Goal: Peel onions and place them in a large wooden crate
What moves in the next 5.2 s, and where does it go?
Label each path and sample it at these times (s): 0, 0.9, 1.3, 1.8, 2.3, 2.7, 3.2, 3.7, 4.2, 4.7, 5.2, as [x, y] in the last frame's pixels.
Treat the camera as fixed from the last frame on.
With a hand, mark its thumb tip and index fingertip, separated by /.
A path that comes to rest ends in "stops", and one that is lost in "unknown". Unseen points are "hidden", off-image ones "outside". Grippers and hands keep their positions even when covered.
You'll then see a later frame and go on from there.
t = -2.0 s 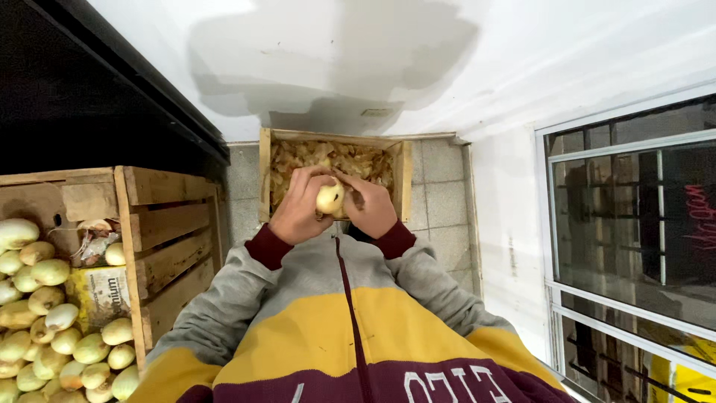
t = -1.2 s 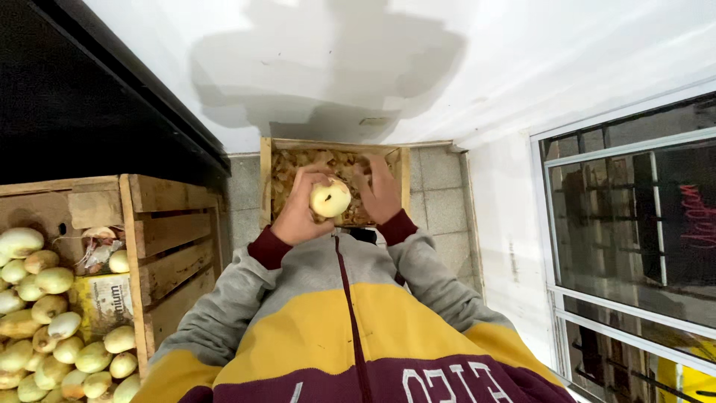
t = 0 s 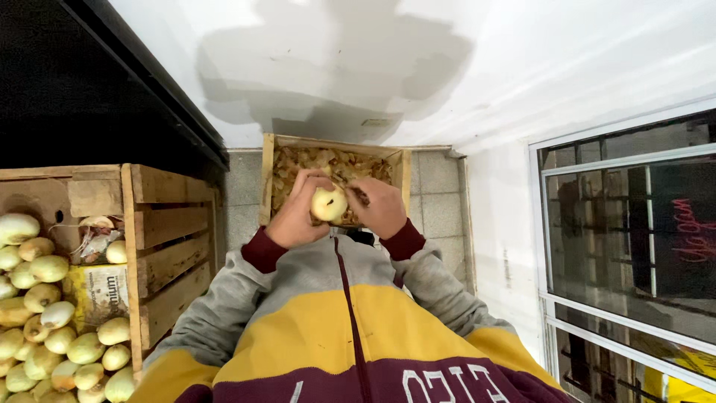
large yellow onion: [329, 204] [323, 200] [317, 197] [318, 196] [321, 192] [318, 190] [315, 195] [320, 201] [323, 203] [315, 190] [322, 189]
left hand: [324, 223]/[330, 189] [332, 222]/[326, 180] [329, 215]/[313, 177] [334, 215]/[313, 176] [327, 192]/[313, 171] [328, 189]/[306, 174] [316, 186]/[304, 181] [322, 195]/[318, 184] [333, 220]/[330, 184] [321, 185]/[314, 167] [327, 191]/[311, 171]
right hand: [346, 190]/[348, 186] [346, 186]/[344, 196] [352, 177]/[348, 185] [344, 199]/[342, 201] [341, 204]/[345, 202] [336, 204]/[335, 182] [333, 201]/[342, 172] [359, 170]/[357, 178] [346, 184]/[338, 190] [334, 203]/[341, 166] [348, 193]/[345, 188]

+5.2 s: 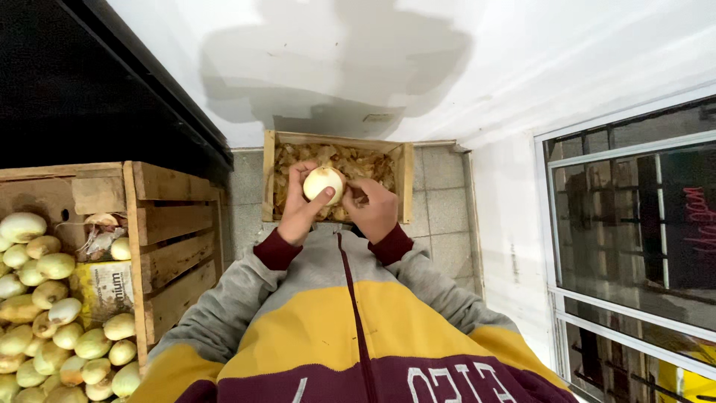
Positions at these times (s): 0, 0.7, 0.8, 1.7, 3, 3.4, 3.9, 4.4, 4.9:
large yellow onion: [323, 186] [325, 194] [324, 199] [333, 201] [308, 181] [320, 184] [308, 185] [312, 179] [319, 186]
left hand: [328, 187]/[312, 168] [338, 207]/[318, 176] [333, 204]/[324, 176] [321, 184]/[343, 184] [308, 171]/[306, 166] [320, 179]/[316, 171] [291, 174]/[317, 172] [304, 175]/[304, 164] [310, 178]/[316, 172]
right hand: [349, 189]/[346, 184] [350, 186]/[352, 179] [349, 202]/[345, 181] [319, 217]/[350, 200] [327, 190]/[345, 185] [350, 163]/[353, 178] [373, 152]/[368, 158] [356, 163]/[357, 157] [365, 160]/[364, 162]

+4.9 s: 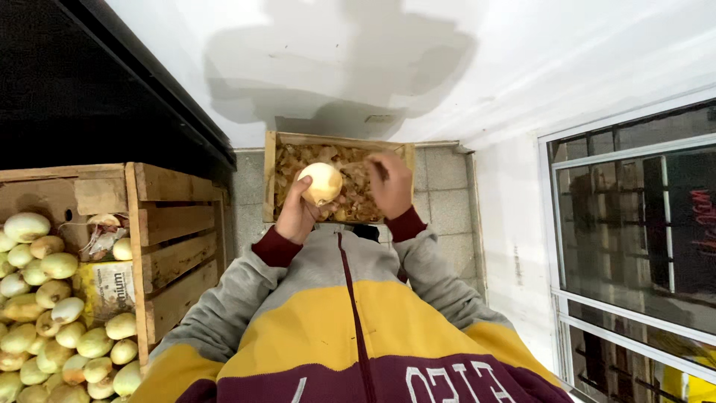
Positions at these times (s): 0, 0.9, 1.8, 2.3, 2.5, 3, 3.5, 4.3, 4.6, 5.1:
large yellow onion: [320, 184] [330, 191] [315, 178] [321, 182] [302, 192] [245, 219] [238, 222] [132, 287] [99, 307] [99, 307]
left hand: [311, 175]/[317, 170] [337, 210]/[322, 180] [295, 164]/[321, 162] [327, 186]/[326, 168] [313, 195]/[306, 166] [231, 213]/[268, 197] [214, 227]/[256, 199] [126, 278]/[114, 265] [263, 221]/[255, 219] [267, 281]/[265, 273]
right hand: [367, 158]/[366, 160] [351, 173]/[349, 173] [364, 169]/[374, 149] [324, 202]/[328, 160] [314, 209]/[313, 175] [267, 212]/[252, 190] [256, 216]/[251, 208] [322, 223]/[327, 217] [360, 222]/[365, 215] [351, 208]/[359, 210]

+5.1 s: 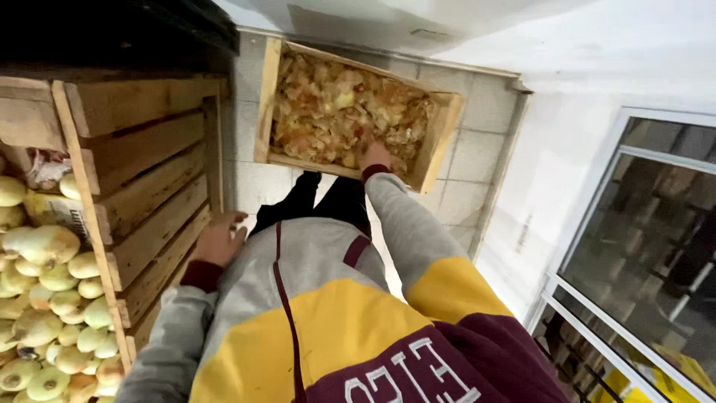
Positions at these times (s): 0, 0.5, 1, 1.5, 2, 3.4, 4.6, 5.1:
small yellow onion: [349, 160] [356, 150] [362, 149] [351, 152] [358, 157] [323, 165] [331, 170] [341, 179]
left hand: [245, 229]/[245, 217] [267, 219]/[269, 209] [364, 147]/[363, 128] [364, 160]/[357, 133] [367, 171]/[358, 138] [338, 178]/[326, 142] [343, 184]/[334, 152] [342, 198]/[352, 172]
right hand: [357, 149]/[366, 153] [355, 144]/[359, 137] [363, 152]/[357, 132] [367, 148]/[380, 113] [361, 161]/[370, 147] [355, 182]/[351, 179] [339, 180]/[351, 157] [364, 172]/[360, 169]

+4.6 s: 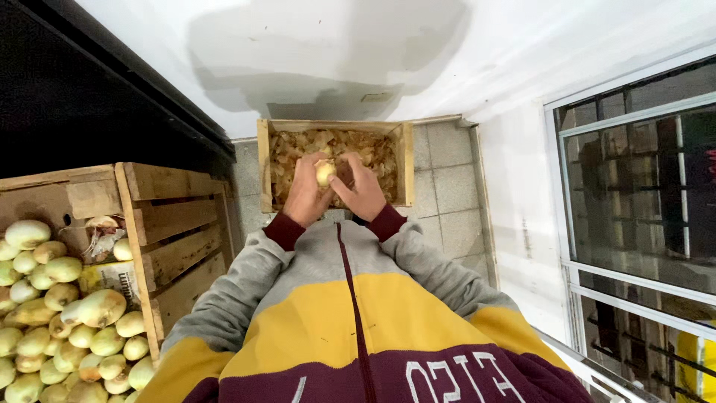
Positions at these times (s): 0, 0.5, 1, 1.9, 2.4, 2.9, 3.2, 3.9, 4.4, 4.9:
left hand: [337, 182]/[324, 157] [338, 189]/[340, 161] [331, 188]/[334, 162] [340, 190]/[336, 161] [331, 186]/[326, 156] [328, 174]/[324, 147] [325, 170]/[318, 149] [340, 191]/[331, 160] [336, 186]/[333, 160] [331, 182]/[321, 152]
right hand: [333, 175]/[338, 160] [350, 168]/[347, 170] [339, 173]/[343, 172] [340, 172]/[344, 164] [360, 152]/[360, 146] [338, 173]/[339, 157] [343, 161]/[341, 145] [339, 170]/[339, 163] [341, 170]/[341, 168] [360, 157]/[356, 154]

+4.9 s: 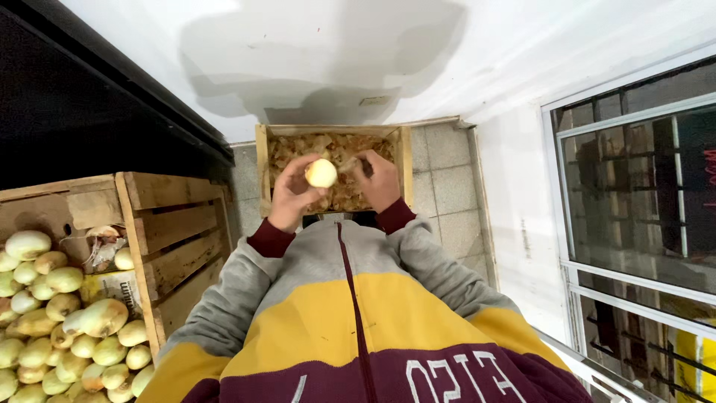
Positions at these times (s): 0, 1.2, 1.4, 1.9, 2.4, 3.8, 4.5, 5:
right hand: [357, 161]/[353, 158] [326, 191]/[340, 177] [327, 192]/[340, 177] [327, 193]/[343, 176] [326, 196]/[342, 173] [321, 196]/[337, 169] [330, 182]/[333, 177] [326, 197]/[340, 184]

